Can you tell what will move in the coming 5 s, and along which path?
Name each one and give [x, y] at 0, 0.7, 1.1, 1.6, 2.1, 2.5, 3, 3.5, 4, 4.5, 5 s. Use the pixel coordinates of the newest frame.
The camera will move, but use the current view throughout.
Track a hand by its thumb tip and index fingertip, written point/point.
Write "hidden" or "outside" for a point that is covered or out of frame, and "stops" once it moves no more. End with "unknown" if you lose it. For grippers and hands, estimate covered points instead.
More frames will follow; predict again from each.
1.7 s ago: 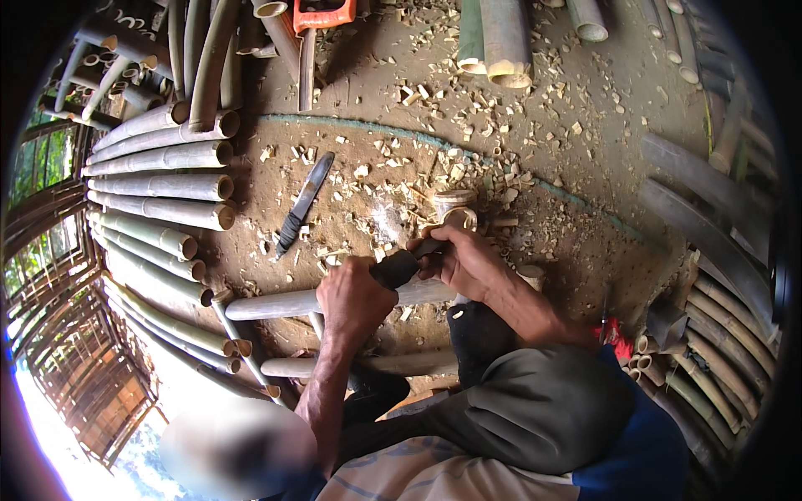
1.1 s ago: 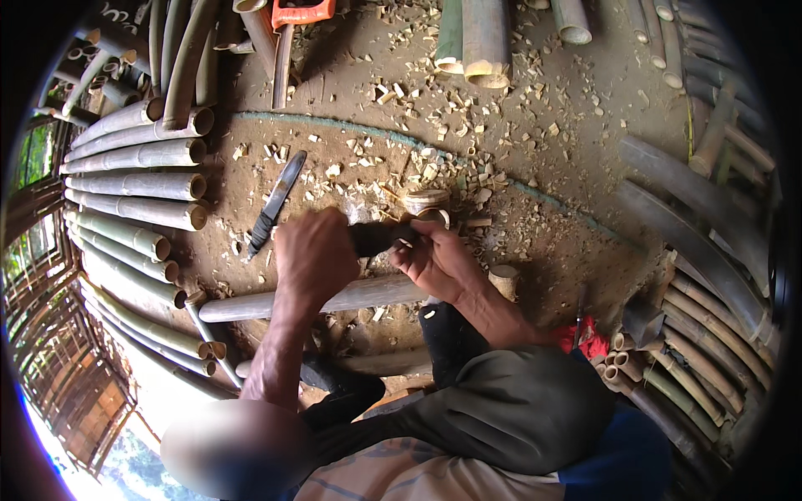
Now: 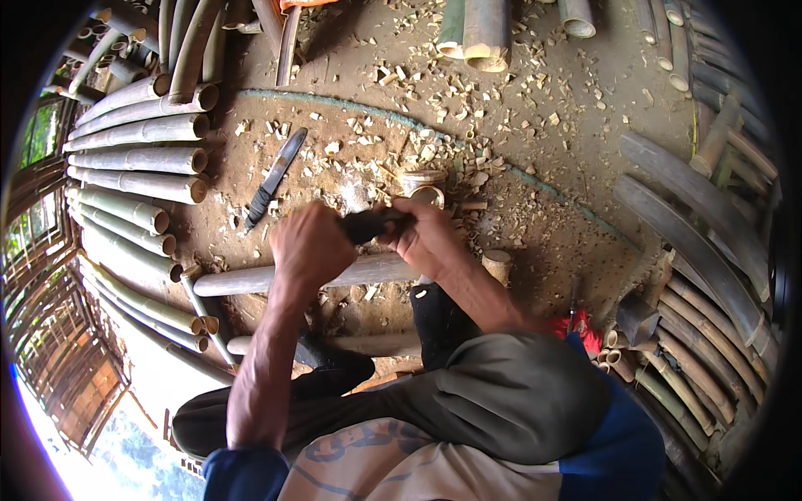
curved carving knife with black-wrapped wooden handle: [363, 227] [481, 225] [489, 192] [485, 207] [454, 133] [492, 216] [472, 268] [449, 270] [408, 228] [397, 281] [434, 280]
left hand: [345, 244]/[339, 236] [494, 277]/[533, 252] [488, 200]/[527, 162] [500, 219]/[523, 197] [450, 172]/[410, 119] [501, 234]/[502, 151] [464, 267]/[490, 238] [451, 250]/[479, 231] [297, 209]/[318, 197] [350, 240]/[354, 240] [340, 246]/[372, 231]
right hand: [402, 202]/[391, 205] [479, 229]/[473, 223] [496, 187]/[493, 161] [479, 181]/[479, 180] [435, 164]/[434, 160] [499, 218]/[486, 196] [453, 231]/[459, 222] [436, 219]/[437, 229] [411, 243]/[398, 192] [419, 288]/[376, 265] [436, 298]/[421, 272]

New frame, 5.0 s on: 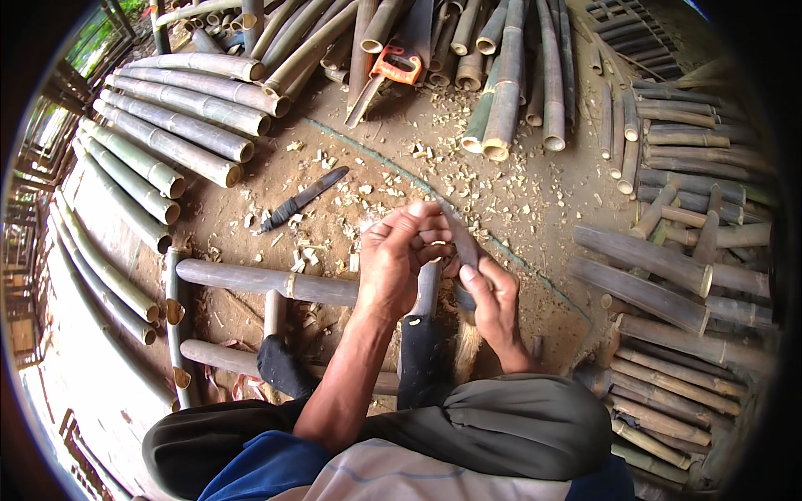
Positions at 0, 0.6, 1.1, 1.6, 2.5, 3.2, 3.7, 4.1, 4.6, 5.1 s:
curved carving knife with black-wrapped wooden handle: [465, 257] [454, 291] [452, 289] [469, 267] [454, 279] [449, 284] [470, 270] [475, 268] [469, 273] [392, 263]
left hand: [417, 206]/[434, 208] [444, 215]/[427, 233] [412, 206]/[422, 236] [410, 216]/[450, 221] [389, 228]/[417, 232] [389, 226]/[418, 243] [445, 227]/[446, 231] [407, 230]/[424, 237] [451, 305]/[437, 275] [370, 256]/[366, 253]
right hand: [465, 271]/[454, 252] [463, 276]/[442, 266] [462, 280]/[441, 274] [465, 281]/[470, 244] [460, 298]/[452, 261] [455, 308]/[442, 270] [464, 288]/[468, 246] [468, 284]/[474, 242] [487, 250]/[477, 253] [420, 259]/[404, 260]

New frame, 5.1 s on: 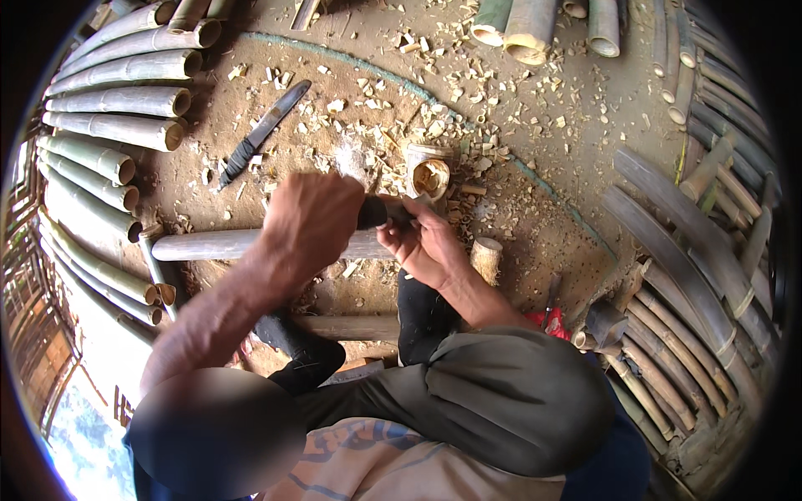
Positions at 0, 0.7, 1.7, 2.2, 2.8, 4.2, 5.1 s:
curved carving knife with black-wrapped wooden handle: [373, 212] [419, 262] [386, 248] [383, 184] [424, 188] [489, 167] [469, 256]
left hand: [342, 210]/[337, 207] [402, 290]/[385, 270] [389, 283]/[372, 270] [352, 192]/[344, 197] [410, 188]/[403, 190] [491, 179]/[524, 135] [465, 256]/[496, 230]
right hand: [412, 199]/[390, 203] [431, 220]/[422, 237] [401, 205]/[396, 217] [413, 175]/[401, 178] [432, 173]/[413, 168] [491, 156]/[488, 155] [453, 231]/[456, 221]

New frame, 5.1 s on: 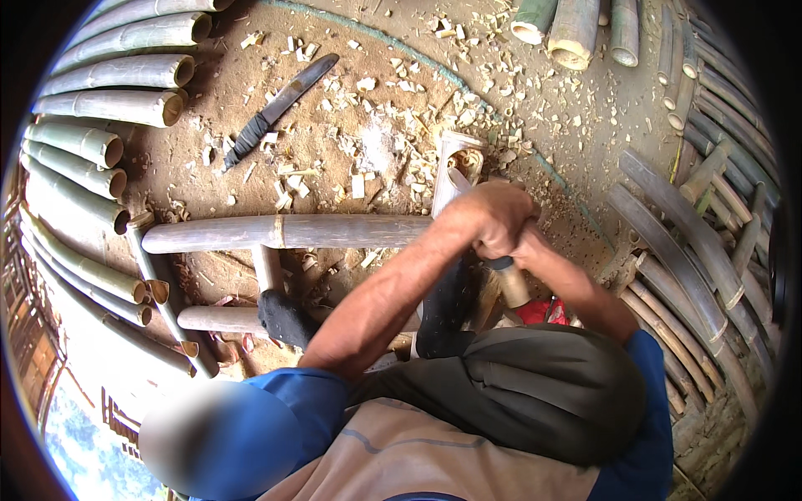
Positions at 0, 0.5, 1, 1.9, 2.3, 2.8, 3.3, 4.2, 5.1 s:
curved carving knife with black-wrapped wooden handle: [496, 248] [514, 242] [460, 255] [466, 255] [421, 190] [460, 256] [396, 183] [462, 175] [546, 133]
left hand: [498, 249]/[526, 225] [512, 246]/[547, 214] [446, 291]/[433, 220] [467, 284]/[441, 270] [380, 210]/[385, 188] [467, 284]/[439, 269] [362, 197]/[358, 184] [451, 171]/[449, 169] [528, 151]/[541, 95]
right hand: [478, 222]/[480, 212] [490, 216]/[492, 196] [485, 214]/[467, 218] [468, 210]/[462, 234] [464, 186]/[432, 188] [467, 210]/[461, 230] [448, 166]/[427, 170] [476, 157]/[462, 159] [512, 134]/[507, 131]

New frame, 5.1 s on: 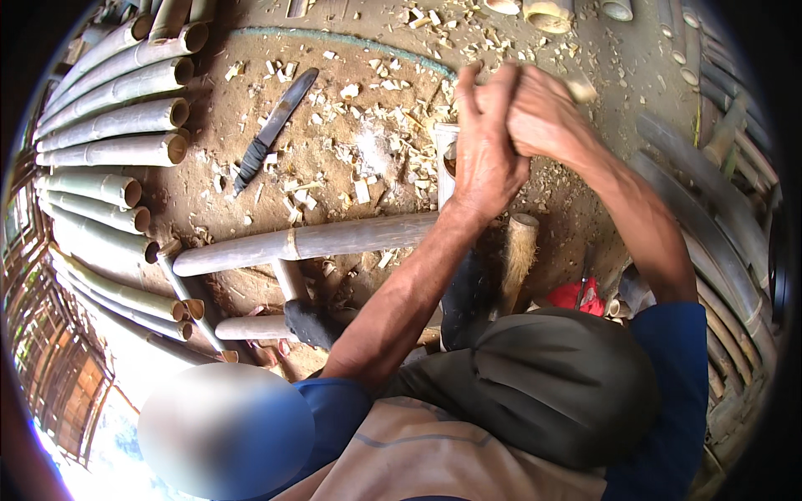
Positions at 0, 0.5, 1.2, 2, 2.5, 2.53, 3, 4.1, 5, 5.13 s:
curved carving knife with black-wrapped wooden handle: [533, 106] [531, 173] [532, 186] [475, 248] [414, 184] [411, 175] [455, 247] [420, 165] [522, 168] [517, 148]
left hand: [516, 130]/[511, 68] [545, 184]/[555, 108] [535, 210]/[546, 133] [492, 237]/[516, 169] [367, 190]/[370, 183] [369, 176]/[373, 168] [452, 270]/[434, 255] [377, 186]/[364, 176] [541, 198]/[581, 165] [534, 167]/[581, 128]
right hand: [500, 114]/[494, 112] [533, 171]/[523, 145] [519, 197]/[508, 169] [469, 186]/[457, 181] [441, 177]/[418, 184] [439, 172]/[416, 180] [460, 204]/[455, 228] [436, 148]/[423, 155] [524, 168]/[527, 159] [523, 141]/[524, 129]

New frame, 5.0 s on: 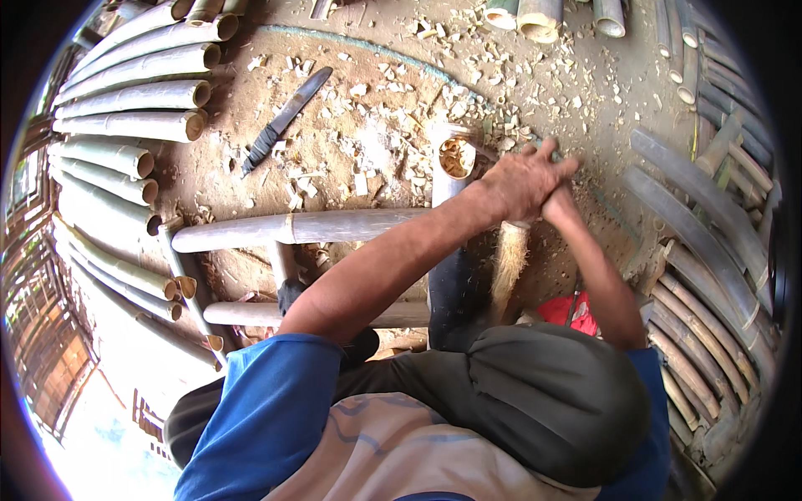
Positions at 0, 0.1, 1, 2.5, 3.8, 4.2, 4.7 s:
curved carving knife with black-wrapped wooden handle: [516, 173] [511, 152] [516, 109] [483, 230] [558, 198] stops
metal chisel: [574, 303] [574, 303] [574, 303] hidden [578, 271] [597, 221] [515, 147]
left hand: [532, 200]/[572, 168] [525, 168]/[569, 129] [491, 144]/[477, 64] [476, 235]/[520, 213] [503, 227]/[504, 218] [578, 236]/[581, 194] [500, 82]/[503, 77]
right hand: [518, 174]/[522, 167] [517, 146]/[519, 135] [480, 114]/[483, 115] [454, 202]/[463, 183] [571, 258]/[583, 252] [604, 225]/[614, 208] [482, 302]/[508, 286]

